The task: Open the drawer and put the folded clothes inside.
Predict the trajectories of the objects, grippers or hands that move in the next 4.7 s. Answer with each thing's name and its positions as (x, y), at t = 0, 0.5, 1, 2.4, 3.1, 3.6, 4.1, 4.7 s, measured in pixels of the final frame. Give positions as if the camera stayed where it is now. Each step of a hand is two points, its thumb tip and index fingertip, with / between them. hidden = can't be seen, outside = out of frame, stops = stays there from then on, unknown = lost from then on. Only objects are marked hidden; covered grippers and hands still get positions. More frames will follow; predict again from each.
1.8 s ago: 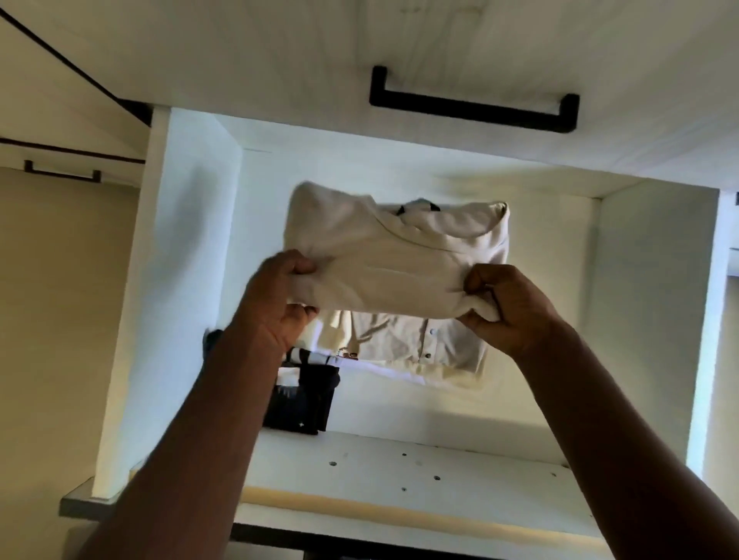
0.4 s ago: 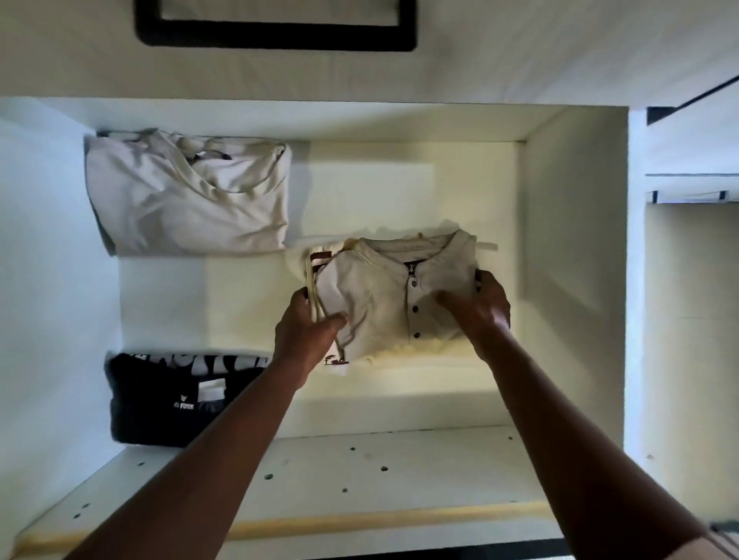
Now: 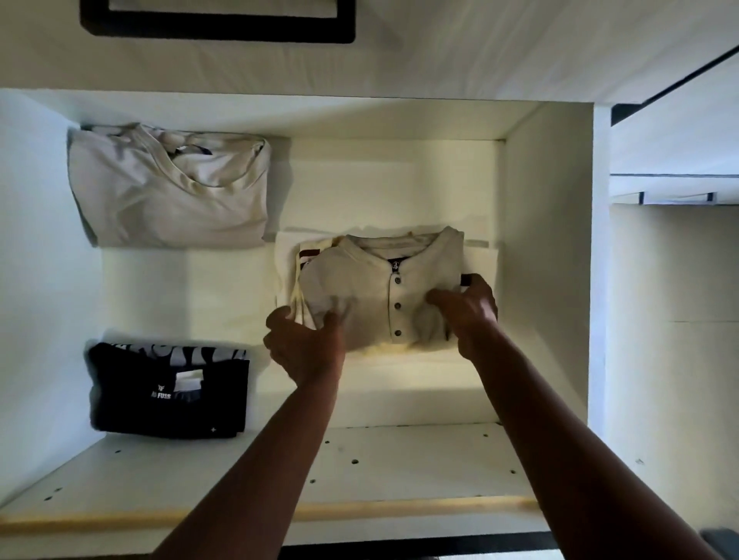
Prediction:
beige buttoned henley shirt: (383, 291) (381, 290) (386, 281) (172, 293) stops
cream T-shirt with striped shoulders: (381, 351) (381, 351) (381, 351) (381, 351) (408, 259) (418, 196) stops
white mountain-print T-shirt: (285, 271) (285, 271) (285, 271) (285, 271) (285, 271) (285, 271) (395, 341) (400, 380)
left hand: (332, 316)/(288, 312) (347, 316)/(295, 318) (358, 308)/(345, 306) (324, 333)/(300, 306) (326, 255)/(321, 250) (333, 221)/(324, 222) (323, 331)/(298, 316) (309, 366)/(286, 340)
right hand: (428, 291)/(451, 279) (434, 289)/(446, 265) (431, 301)/(428, 307) (422, 322)/(474, 305) (487, 263)/(483, 259) (484, 232)/(497, 238) (478, 350)/(501, 319) (423, 378)/(452, 348)

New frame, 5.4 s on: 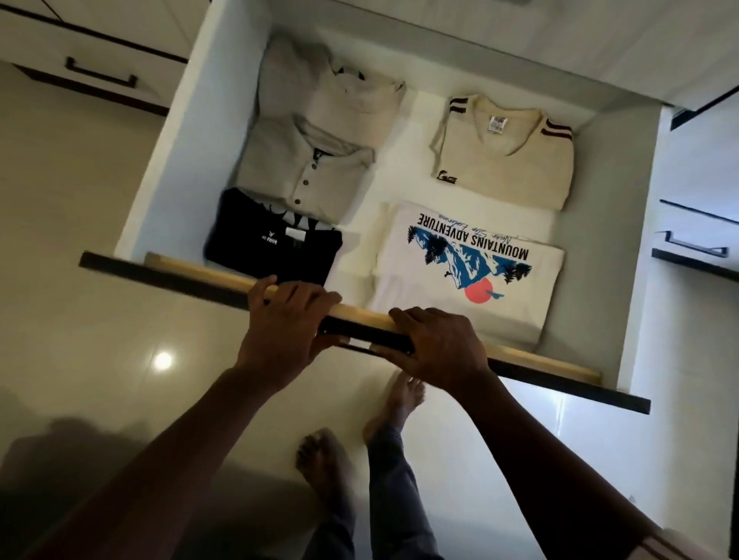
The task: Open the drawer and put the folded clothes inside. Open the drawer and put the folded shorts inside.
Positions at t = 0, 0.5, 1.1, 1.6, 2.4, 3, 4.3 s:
white drawer with black handle: (387, 225) (417, 131) (431, 102) (421, 94) stops
white drawer with black handle: hidden hidden (426, 131) (426, 131) (422, 147) (414, 159) (398, 273)
left hand: (344, 332)/(334, 301) (385, 189)/(369, 149) (425, 55)/(401, 79) (412, 165)/(406, 173) (396, 158)/(399, 161) (414, 186)/(397, 164) (375, 348)/(340, 321)
right hand: (376, 346)/(395, 315) (423, 207)/(434, 223) (473, 74)/(468, 95) (466, 101)/(468, 110) (467, 103)/(464, 110) (439, 189)/(443, 186) (402, 365)/(399, 337)

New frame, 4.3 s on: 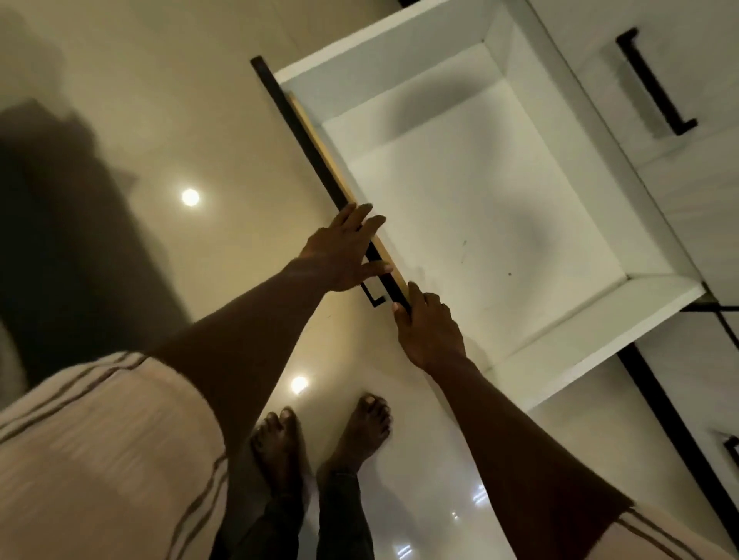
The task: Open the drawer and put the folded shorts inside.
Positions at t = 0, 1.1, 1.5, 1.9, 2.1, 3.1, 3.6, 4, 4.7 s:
white drawer with black handle: (473, 214) hidden hidden hidden hidden (457, 216) stops
elephant-print shorts: hidden hidden hidden hidden hidden outside (492, 82) (472, 196) (481, 177)
pink diamond-pattern shorts: hidden outside outside outside hidden outside (543, 122) (478, 212) (539, 119)
beige shorts: hidden outside outside outside outside outside (398, 204) (493, 167) (493, 171)
black shorts: hidden outside outside outside outside hidden hidden (492, 110) (515, 80)
left hand: (390, 262)/(379, 215) outside outside outside outside outside (423, 56)/(413, 79) (432, 177)/(433, 180) (408, 156)/(396, 148)
right hand: (397, 303)/(414, 283) outside outside outside unknown

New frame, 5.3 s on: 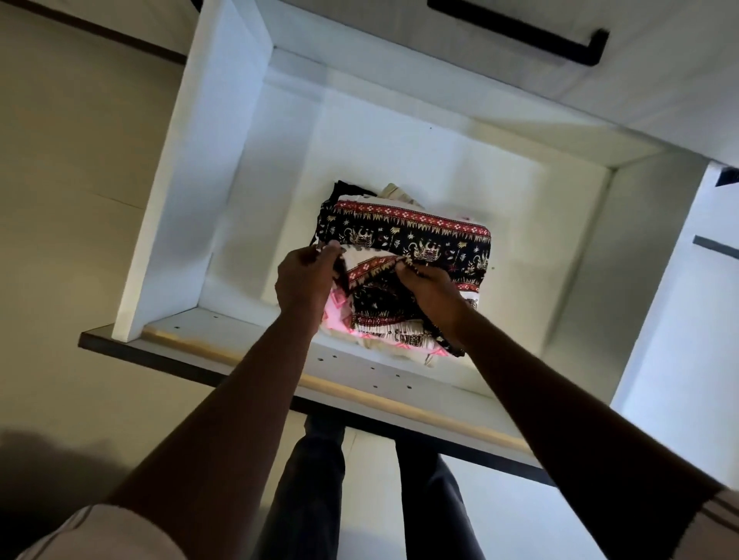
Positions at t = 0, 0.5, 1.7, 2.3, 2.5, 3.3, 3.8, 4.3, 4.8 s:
elephant-print shorts: (402, 263) (396, 274) (397, 289) (350, 146) (344, 133) (338, 123) stops
pink diamond-pattern shorts: (341, 314) (341, 314) (341, 314) (341, 314) (341, 314) (341, 314) (401, 274) stops
left hand: (337, 239)/(330, 255) (343, 263)/(314, 220) (343, 263)/(337, 247) (268, 69)/(256, 67) (293, 79)/(264, 60) (355, 163)/(335, 140) (365, 253)/(371, 226) (374, 258)/(355, 243) (381, 277)/(341, 219)
right hand: (400, 271)/(391, 285) (417, 243)/(440, 185) (458, 254)/(474, 246) (429, 110)/(434, 127) (401, 121)/(411, 122) (415, 169)/(423, 181) (420, 268)/(421, 251) (444, 251)/(465, 238) (418, 305)/(407, 261)

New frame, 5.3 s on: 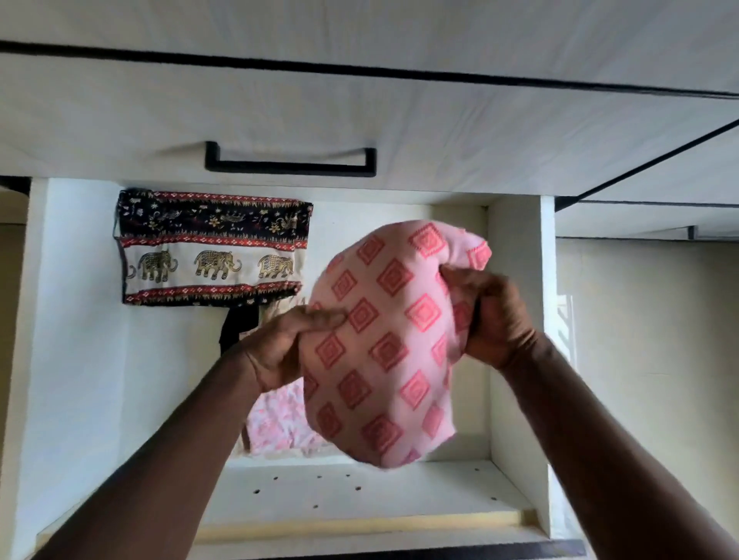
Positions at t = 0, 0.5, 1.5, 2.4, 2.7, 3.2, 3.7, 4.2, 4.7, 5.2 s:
pink diamond-pattern shorts: (387, 341) (424, 262) (434, 262) stops
pink floral shorts: (283, 418) (283, 418) (335, 391) (335, 401) (284, 400) (271, 413) (442, 400) (427, 405) stops
beige shorts: (277, 312) (277, 312) (277, 312) (277, 312) (277, 312) (277, 312) (277, 312) (277, 312) (287, 405) (278, 410)
left hand: (348, 327)/(367, 320) (384, 281)/(369, 264) (318, 412)/(291, 391) (314, 430)/(279, 403) (266, 415)/(238, 398) (224, 415)/(246, 427) (398, 420)/(390, 413) (337, 421)/(326, 407) (261, 414)/(220, 394) (243, 455)/(208, 417)
right hand: (439, 280)/(418, 280) (463, 283)/(469, 267) (367, 374)/(400, 351) (363, 389)/(392, 366) (325, 392)/(345, 376) (332, 418)/(324, 418) (487, 412)/(506, 370) (373, 417)/(378, 399) (329, 416)/(351, 405) (336, 435)/(357, 402)

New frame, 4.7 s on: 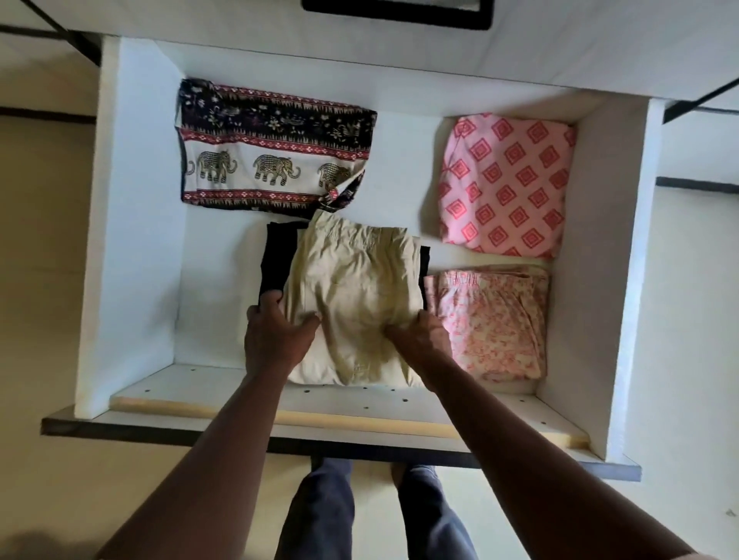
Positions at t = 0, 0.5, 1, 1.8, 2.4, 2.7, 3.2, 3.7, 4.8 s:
white drawer with black handle: (358, 266) (358, 266) (358, 266) (358, 266) (358, 266) (358, 266) (358, 266) (364, 264) (385, 118)
beige shorts: (352, 303) (351, 303) (340, 306) (365, 294) (382, 286) (388, 253) (377, 258) (377, 258) hidden
black shorts: (277, 256) (277, 256) (277, 256) (244, 293) (234, 292) (234, 292) (234, 292) (234, 292) hidden
left hand: (319, 317)/(279, 295) (301, 351)/(268, 312) (276, 298)/(286, 315) (282, 299)/(228, 242) (340, 311)/(335, 301) (339, 275)/(331, 261) (304, 378)/(300, 373) (310, 421)/(312, 425) (259, 9)/(345, 71)
right hand: (386, 326)/(405, 321) (396, 340)/(414, 316) (402, 302)/(394, 309) unknown

